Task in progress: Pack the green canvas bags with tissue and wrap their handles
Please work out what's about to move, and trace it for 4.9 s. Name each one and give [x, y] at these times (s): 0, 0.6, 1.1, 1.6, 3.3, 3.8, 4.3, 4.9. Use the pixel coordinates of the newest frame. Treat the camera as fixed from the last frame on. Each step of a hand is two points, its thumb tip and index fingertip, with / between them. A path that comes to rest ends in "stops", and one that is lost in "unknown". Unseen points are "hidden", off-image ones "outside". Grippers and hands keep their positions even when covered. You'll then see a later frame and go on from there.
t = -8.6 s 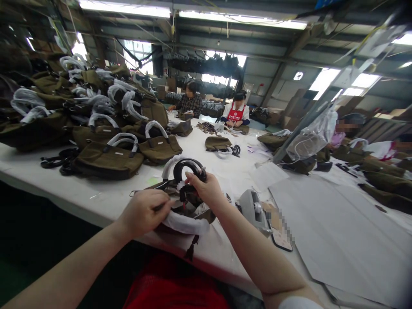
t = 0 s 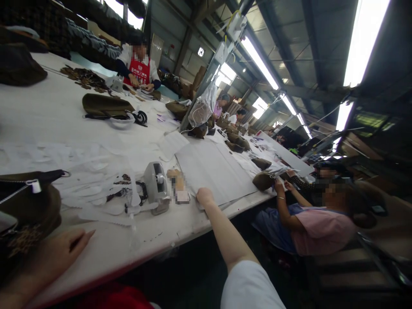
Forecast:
large tissue paper sheet: [216, 170] [213, 171] [216, 170] [217, 171] [219, 169] [219, 167] [222, 167] [227, 166]
right hand: [197, 195]/[200, 194] [195, 198]/[198, 196] [194, 198]/[198, 195] [193, 198]/[196, 196] [196, 193]/[198, 192] [205, 188]/[208, 186] [207, 184]/[206, 186] [201, 192]/[199, 195]

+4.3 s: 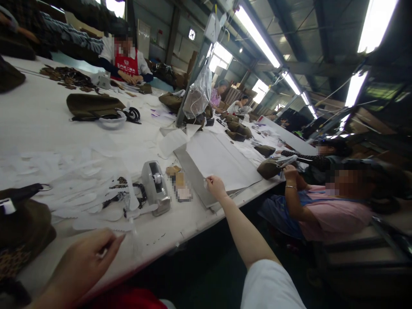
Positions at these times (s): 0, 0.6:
right hand: [207, 180]/[207, 181] [201, 189]/[200, 192]

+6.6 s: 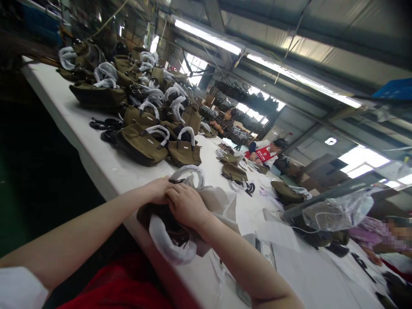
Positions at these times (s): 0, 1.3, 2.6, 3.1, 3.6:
green canvas bag with wrapped handles: [169, 223] [162, 216] [163, 216] [161, 212] [176, 216]
large tissue paper sheet: [218, 210] [212, 206] hidden [207, 207] [214, 210]
left hand: [179, 198]/[179, 192] [149, 189]/[154, 193] [160, 186]/[163, 189] [166, 186]/[160, 194] [186, 191]/[186, 184]

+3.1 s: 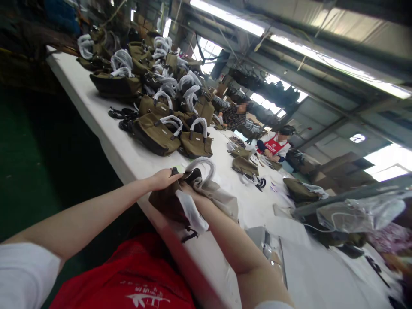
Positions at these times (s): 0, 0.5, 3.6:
green canvas bag with wrapped handles: [177, 199] [194, 202] [191, 203]
large tissue paper sheet: [219, 197] [230, 200] [191, 193]
left hand: [182, 175]/[175, 182] [203, 180]/[202, 174] [184, 198]/[180, 200]
right hand: [172, 191]/[166, 185] [264, 218]/[262, 209] unknown

